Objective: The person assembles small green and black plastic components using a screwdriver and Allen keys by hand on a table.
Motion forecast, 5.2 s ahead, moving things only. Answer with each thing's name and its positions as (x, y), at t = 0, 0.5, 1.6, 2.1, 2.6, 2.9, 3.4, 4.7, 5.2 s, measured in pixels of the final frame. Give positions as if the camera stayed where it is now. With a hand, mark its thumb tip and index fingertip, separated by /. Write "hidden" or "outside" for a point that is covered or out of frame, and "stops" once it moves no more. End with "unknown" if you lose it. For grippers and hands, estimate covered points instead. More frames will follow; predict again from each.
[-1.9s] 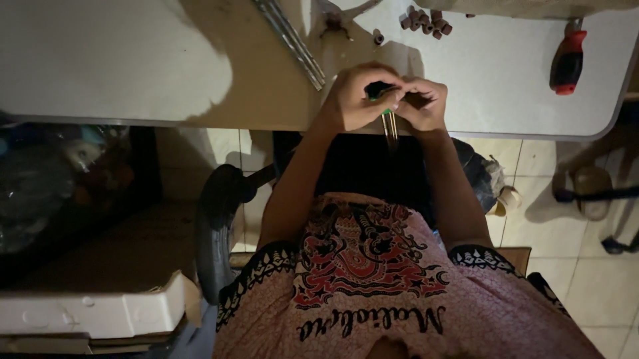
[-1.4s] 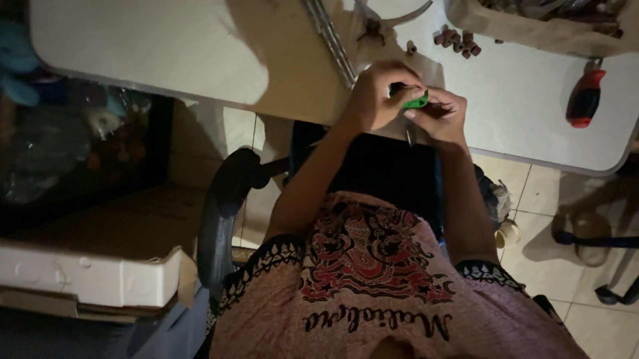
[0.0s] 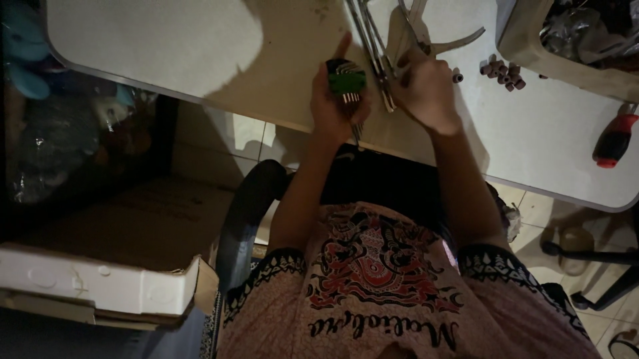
green and black Allen key holder set: (346, 82) (362, 91) (433, 123) (430, 121) (439, 124) (448, 127) (441, 129) (421, 93) (422, 92)
long silver Allen key: (377, 40) (390, 31) (491, 63) (513, 67) (508, 65) (520, 81) (476, 99) hidden hidden
left hand: (317, 64)/(349, 32) (339, 67)/(369, 38) (432, 92)/(453, 87) (426, 93)/(449, 88) (437, 96)/(457, 94) (449, 99)/(473, 97) (439, 101)/(464, 101) (412, 69)/(436, 81) (407, 70)/(438, 64)
right hand: (396, 79)/(401, 67) (405, 81)/(409, 71) (455, 97)/(460, 93) (486, 80)/(492, 82) (465, 98)/(478, 94) (566, 53)/(594, 24) (514, 79)/(512, 60) (423, 113)/(439, 78) (428, 107)/(442, 79)

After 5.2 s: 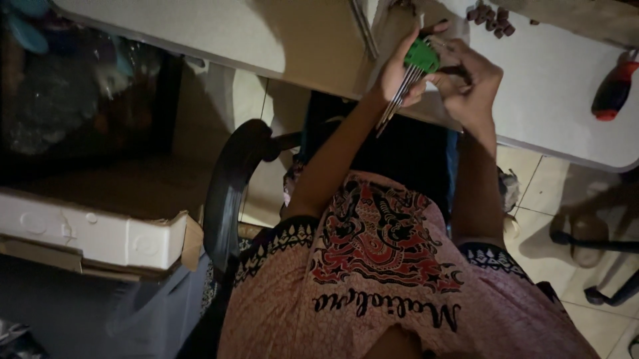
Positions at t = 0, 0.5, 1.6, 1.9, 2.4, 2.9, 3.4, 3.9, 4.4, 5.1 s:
green and black Allen key holder set: (421, 57) (446, 59) (455, 37) (462, 38) (447, 67) (452, 71) (444, 75) (437, 78) (422, 78) (407, 86)
long silver Allen key: hidden hidden (372, 11) outside outside outside outside (438, 54) hidden hidden
left hand: (406, 33)/(439, 27) (435, 38)/(441, 46) outside outside outside outside outside (442, 48)/(436, 44) (392, 16)/(377, 24) outside
right hand: (426, 72)/(442, 40) (439, 76)/(441, 52) (466, 44)/(454, 61) (473, 46)/(457, 62) (446, 77)/(438, 57) (443, 88)/(443, 68) (440, 92)/(438, 68) (427, 90)/(426, 80) (422, 92)/(414, 80) (410, 99)/(402, 85)

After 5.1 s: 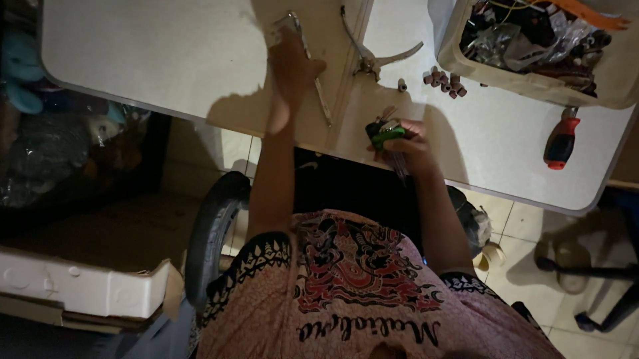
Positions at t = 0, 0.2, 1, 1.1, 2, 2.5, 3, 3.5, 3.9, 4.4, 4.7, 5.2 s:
green and black Allen key holder set: (386, 135) (390, 135) (392, 137) (393, 137) (396, 129) (400, 128) (395, 133) (398, 128) stops
large silver Allen key: (312, 68) (311, 58) (362, 77) (364, 78) (386, 76) (399, 76) (401, 79) (413, 94) (418, 98) (450, 106) hidden hidden
left hand: (321, 61)/(292, 32) (314, 55)/(289, 22) (338, 50)/(324, 14) (338, 51)/(326, 14) (359, 53)/(380, 64) (368, 61)/(387, 71) (356, 5)/(359, 42) (381, 35)/(371, 72) (388, 57)/(408, 66) (403, 91)/(422, 101) (414, 104)/(413, 113) (411, 100)/(412, 104)
right hand: (390, 145)/(381, 133) (392, 146)/(385, 131) (393, 148)/(385, 135) (393, 147)/(386, 136) (395, 138)/(388, 131) (397, 136)/(392, 129) (388, 142)/(388, 134) (392, 135)/(390, 129) (394, 135)/(393, 132) (398, 136)/(392, 128) (399, 132)/(395, 125) (389, 136)/(393, 113)

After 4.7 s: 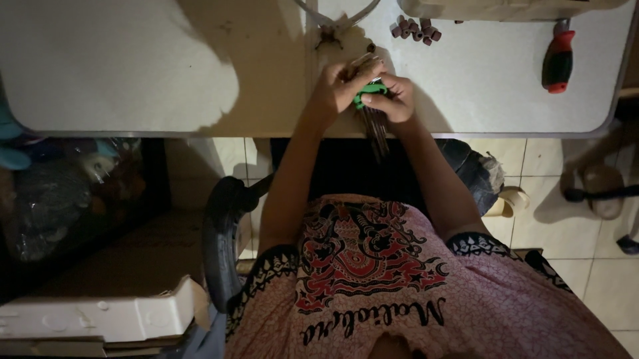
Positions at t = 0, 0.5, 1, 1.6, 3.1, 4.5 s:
green and black Allen key holder set: (370, 94) (364, 94) (375, 79) (377, 85) (464, 37) hidden
left hand: (370, 67)/(376, 75) (366, 63)/(372, 66) (365, 47)/(371, 51) (360, 74)/(356, 56) (374, 90)/(373, 89) (381, 95)/(380, 99)
right hand: (367, 100)/(362, 93) (354, 107)/(351, 83) (389, 101)/(396, 84) (414, 94)/(417, 77) (488, 63)/(494, 47) (518, 39)/(519, 36)

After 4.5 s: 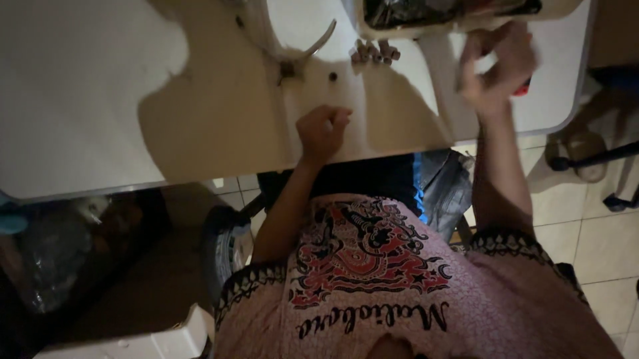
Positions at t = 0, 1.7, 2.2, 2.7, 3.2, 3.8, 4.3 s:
small brown cylindrical bit: (386, 60) (386, 60) (386, 60) (394, 85) hidden hidden hidden
left hand: (344, 110)/(345, 113) (364, 100)/(359, 101) (354, 88)/(352, 69) (377, 91)/(389, 81) (380, 62)/(389, 57) (377, 41)/(382, 29) unknown

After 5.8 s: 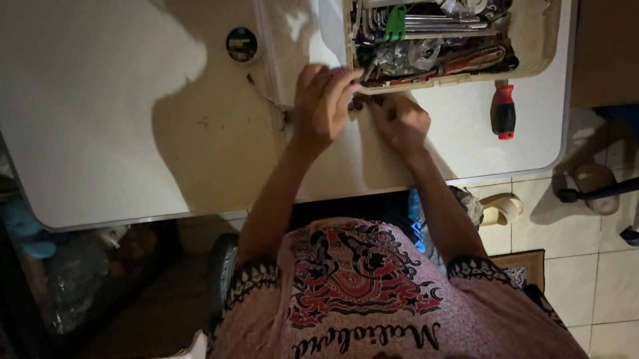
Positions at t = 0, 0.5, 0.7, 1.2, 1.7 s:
left hand: (352, 85)/(356, 71) outside outside (370, 120)/(361, 108) (362, 117)/(358, 109)
right hand: (370, 105)/(383, 102) (372, 107)/(379, 99) (372, 108)/(379, 102) (376, 112)/(378, 102) (380, 119)/(379, 104)

